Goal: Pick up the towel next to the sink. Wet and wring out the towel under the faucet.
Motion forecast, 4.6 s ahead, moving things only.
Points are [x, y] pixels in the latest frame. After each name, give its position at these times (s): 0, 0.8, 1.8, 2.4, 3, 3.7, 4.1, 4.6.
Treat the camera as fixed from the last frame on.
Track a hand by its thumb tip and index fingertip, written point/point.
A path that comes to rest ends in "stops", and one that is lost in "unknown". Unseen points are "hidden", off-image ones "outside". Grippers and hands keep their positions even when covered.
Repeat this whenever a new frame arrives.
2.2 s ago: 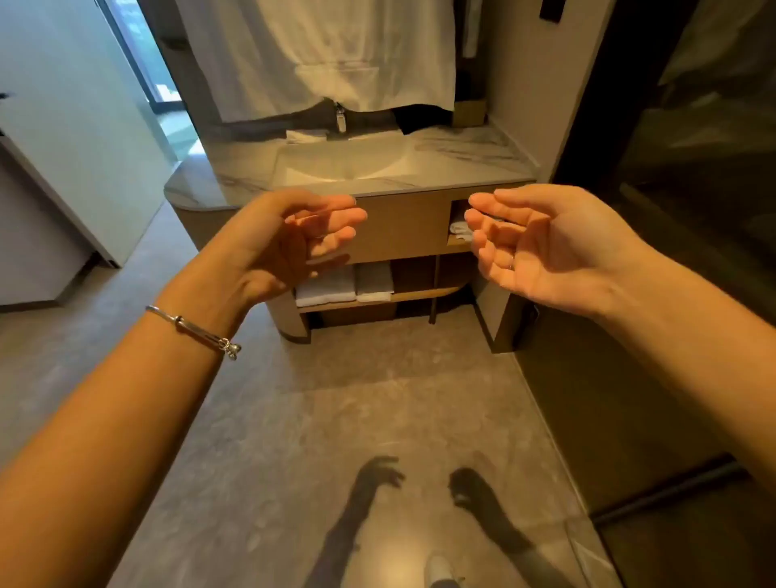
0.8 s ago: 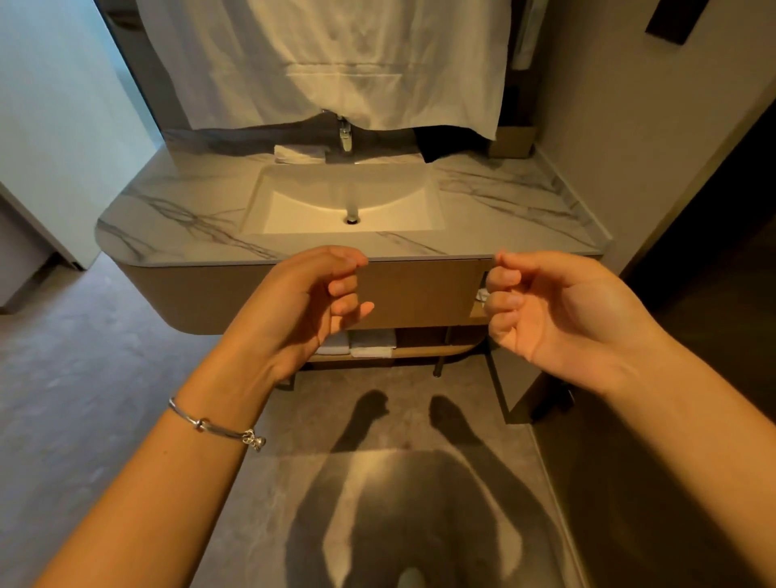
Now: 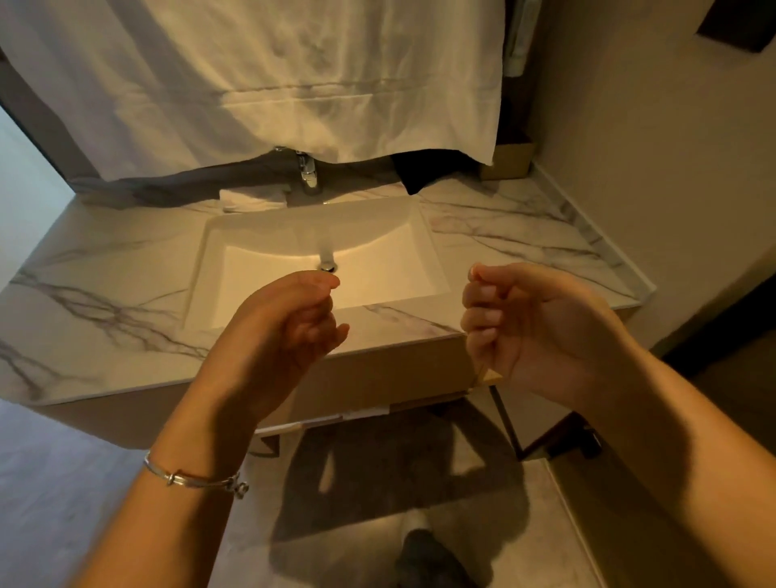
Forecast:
small white towel: [253, 198] [253, 198] [253, 198] [257, 198] [258, 203] [345, 149] [332, 170] [319, 173]
left hand: [341, 287]/[341, 291] [295, 145]/[289, 145] [295, 146]/[285, 144] [253, 214]/[247, 190] [254, 214]/[244, 198] [325, 144]/[328, 112] [306, 169]/[322, 145] [307, 185]/[312, 183]
right hand: [482, 277]/[487, 282] [390, 106]/[396, 112] [370, 89]/[378, 106] [356, 108]/[365, 128] [365, 121]/[373, 129] [333, 107]/[304, 164] [330, 185]/[326, 186] [332, 181]/[323, 167]

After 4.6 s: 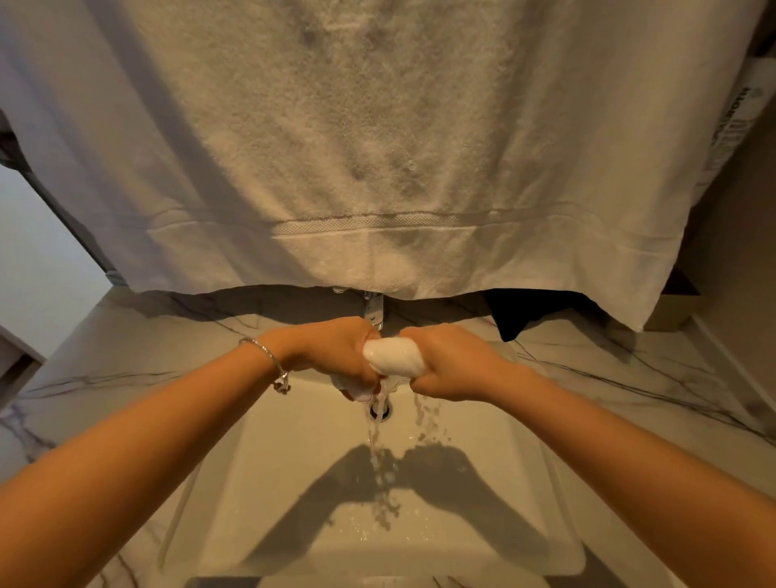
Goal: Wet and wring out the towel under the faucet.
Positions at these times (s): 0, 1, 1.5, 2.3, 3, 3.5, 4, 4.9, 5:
small white towel: [393, 358] [410, 377] [407, 374] [411, 389] [415, 387] [440, 368] [415, 365] [412, 318] [413, 321]
left hand: [373, 390]/[381, 379] [382, 386]/[393, 365] [399, 411]/[402, 405] [381, 371]/[399, 347] [406, 414]/[407, 403] [417, 326]/[402, 317] [394, 374]/[400, 364] [415, 367]/[409, 352] [415, 367]/[410, 351]
right hand: [411, 382]/[400, 352] [429, 408]/[423, 387] [429, 375]/[421, 348] [409, 444]/[408, 417] [420, 392]/[420, 346] [433, 360]/[410, 405] [437, 371]/[434, 338] [431, 317]/[432, 296] [432, 322]/[435, 301]

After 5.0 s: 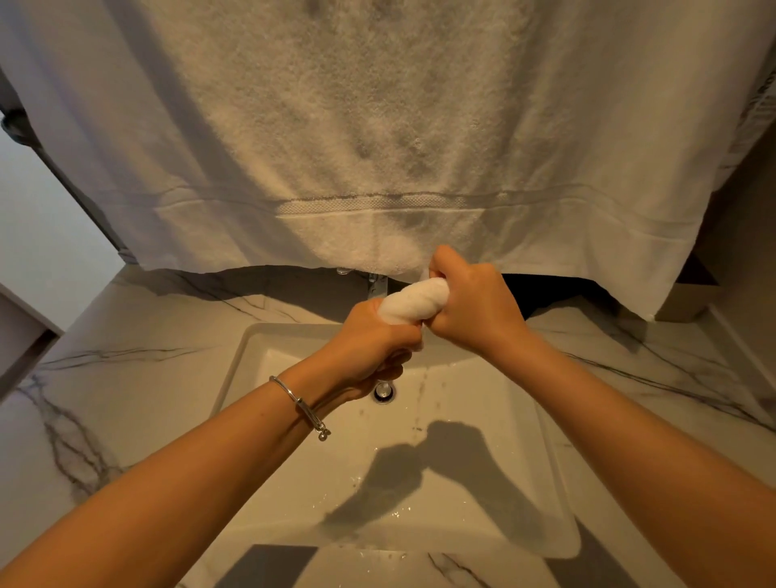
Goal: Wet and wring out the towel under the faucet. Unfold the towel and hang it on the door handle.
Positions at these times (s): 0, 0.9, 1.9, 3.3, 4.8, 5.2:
small white towel: [413, 302] [417, 306] [418, 350] [402, 361] [447, 401] [429, 396]
left hand: [414, 348]/[408, 331] [413, 351]/[407, 334] [414, 377]/[414, 352] [412, 342]/[380, 321] [420, 335]/[425, 342] [426, 343]/[424, 342]
right hand: [433, 304]/[436, 282] [428, 311]/[437, 287] [443, 378]/[452, 337] [435, 323]/[450, 359] [457, 332]/[446, 346] [453, 313]/[440, 327]

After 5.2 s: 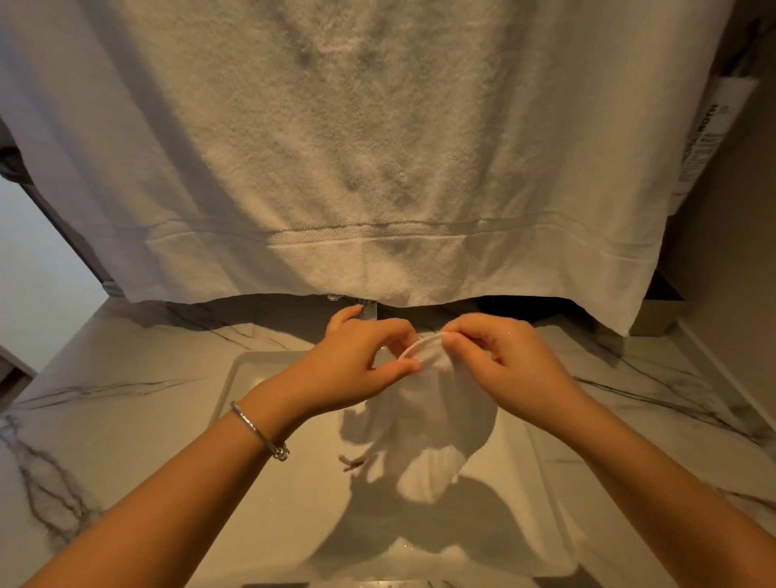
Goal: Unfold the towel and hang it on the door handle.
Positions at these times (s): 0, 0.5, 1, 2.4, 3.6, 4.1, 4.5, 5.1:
small white towel: [424, 415] [471, 382] [408, 329] [445, 321] hidden hidden hidden hidden
left hand: [419, 363]/[417, 362] [356, 381]/[353, 374] [329, 347]/[343, 357] [297, 275]/[311, 284] unknown
right hand: [444, 333]/[432, 347] [549, 271]/[533, 286] [499, 359]/[507, 378] [610, 293]/[599, 300] unknown

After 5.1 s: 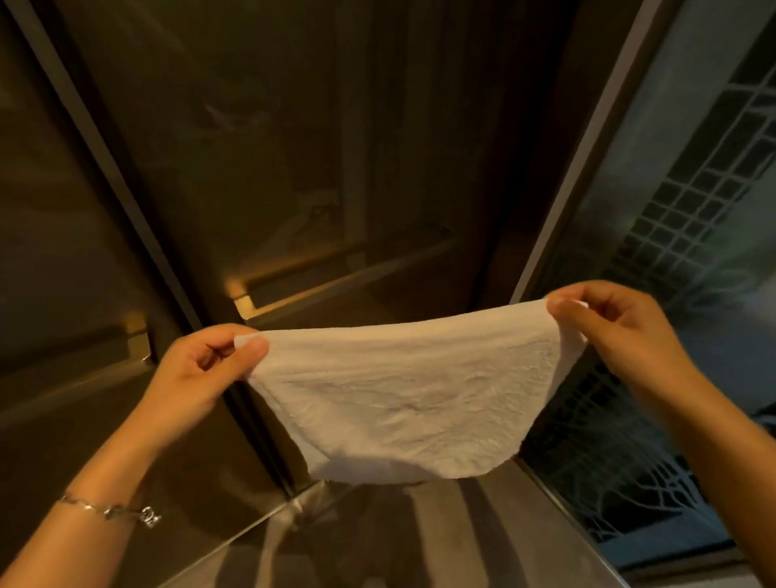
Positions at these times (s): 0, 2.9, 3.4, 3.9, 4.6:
small white towel: [410, 394] [377, 308] [381, 298] [385, 303] [379, 302]
left hand: [263, 343]/[282, 341] [318, 332]/[321, 323] [316, 332]/[319, 325] [344, 346]/[333, 319] [325, 335]/[318, 328]
right hand: [551, 296]/[538, 302] [447, 313]/[443, 311] [429, 286]/[413, 265] [446, 301]/[430, 296] [427, 297]/[436, 299]

